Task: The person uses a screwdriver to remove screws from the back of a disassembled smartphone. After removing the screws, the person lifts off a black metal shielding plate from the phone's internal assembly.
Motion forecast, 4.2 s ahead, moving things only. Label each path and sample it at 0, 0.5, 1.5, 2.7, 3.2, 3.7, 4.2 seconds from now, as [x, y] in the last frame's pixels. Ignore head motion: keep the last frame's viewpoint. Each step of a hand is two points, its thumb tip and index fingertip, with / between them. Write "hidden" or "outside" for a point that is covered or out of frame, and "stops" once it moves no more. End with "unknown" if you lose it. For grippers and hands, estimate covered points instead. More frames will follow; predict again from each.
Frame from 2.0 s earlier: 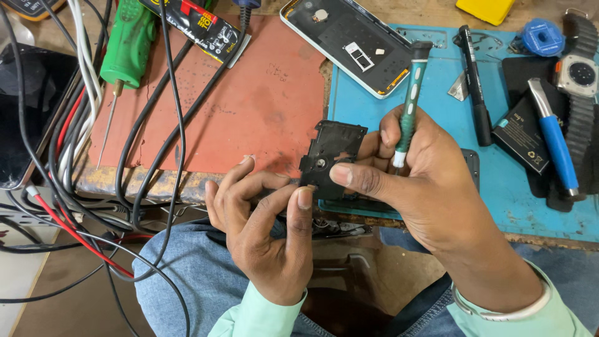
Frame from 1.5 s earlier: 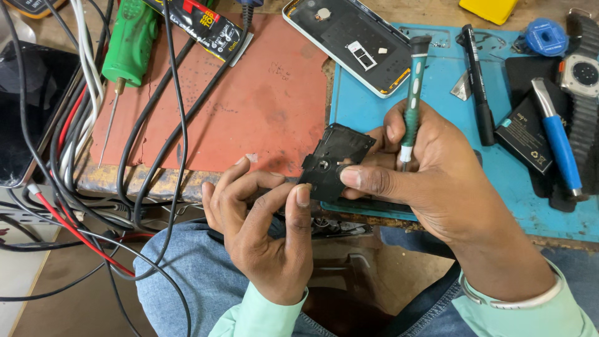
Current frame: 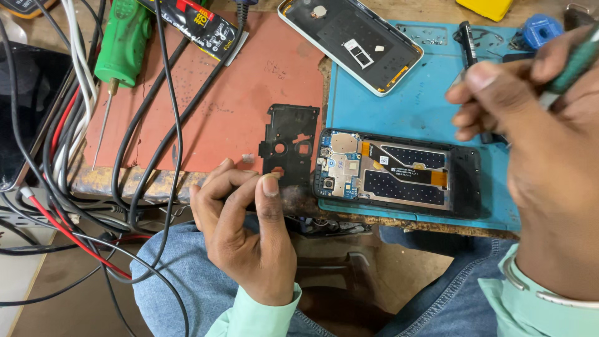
green precision screwdriver: [573, 70] [497, 71] [451, 144] [490, 119] [598, 75] [555, 75] [519, 86]
disassembled smartphone: [397, 173] [397, 173] [397, 173] [414, 134] [450, 89] [464, 44] [447, 47]
right hand: [496, 79]/[533, 83] [476, 95]/[461, 97] [430, 220]/[451, 134] [438, 174]/[464, 113] [505, 96]/[514, 87] [501, 73]/[523, 59] [488, 84]/[507, 73]

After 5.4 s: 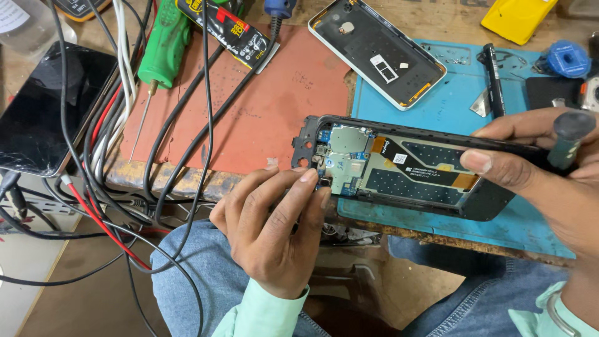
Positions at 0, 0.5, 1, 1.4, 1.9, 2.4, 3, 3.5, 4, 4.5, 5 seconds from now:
green precision screwdriver: [565, 148] [577, 153] [559, 148] [529, 145] [501, 154] hidden hidden outside [478, 212] [495, 191] [472, 191]
disassembled smartphone: [414, 168] [414, 170] [409, 169] [407, 174] [424, 184] stops
metal tweezers: hidden hidden hidden hidden hidden outside outside [486, 147] [422, 205] [446, 172] [433, 175]
left hand: [327, 191]/[309, 174] [328, 192]/[313, 182] [322, 185]/[304, 179] [312, 185]/[297, 178] [311, 185]/[300, 178] [302, 185]/[290, 178] [305, 186]/[295, 180] [369, 224]/[336, 191] [341, 219]/[328, 202] [309, 193]/[290, 168] [302, 191]/[287, 169]
right hand: [472, 155]/[485, 138] [473, 156]/[489, 140] [463, 155]/[477, 137] [463, 159]/[469, 150] [464, 173]/[478, 164] outside [596, 137]/outside [531, 145]/[540, 131] [399, 228]/[396, 199] [424, 190]/[423, 166] [422, 188]/[414, 171]

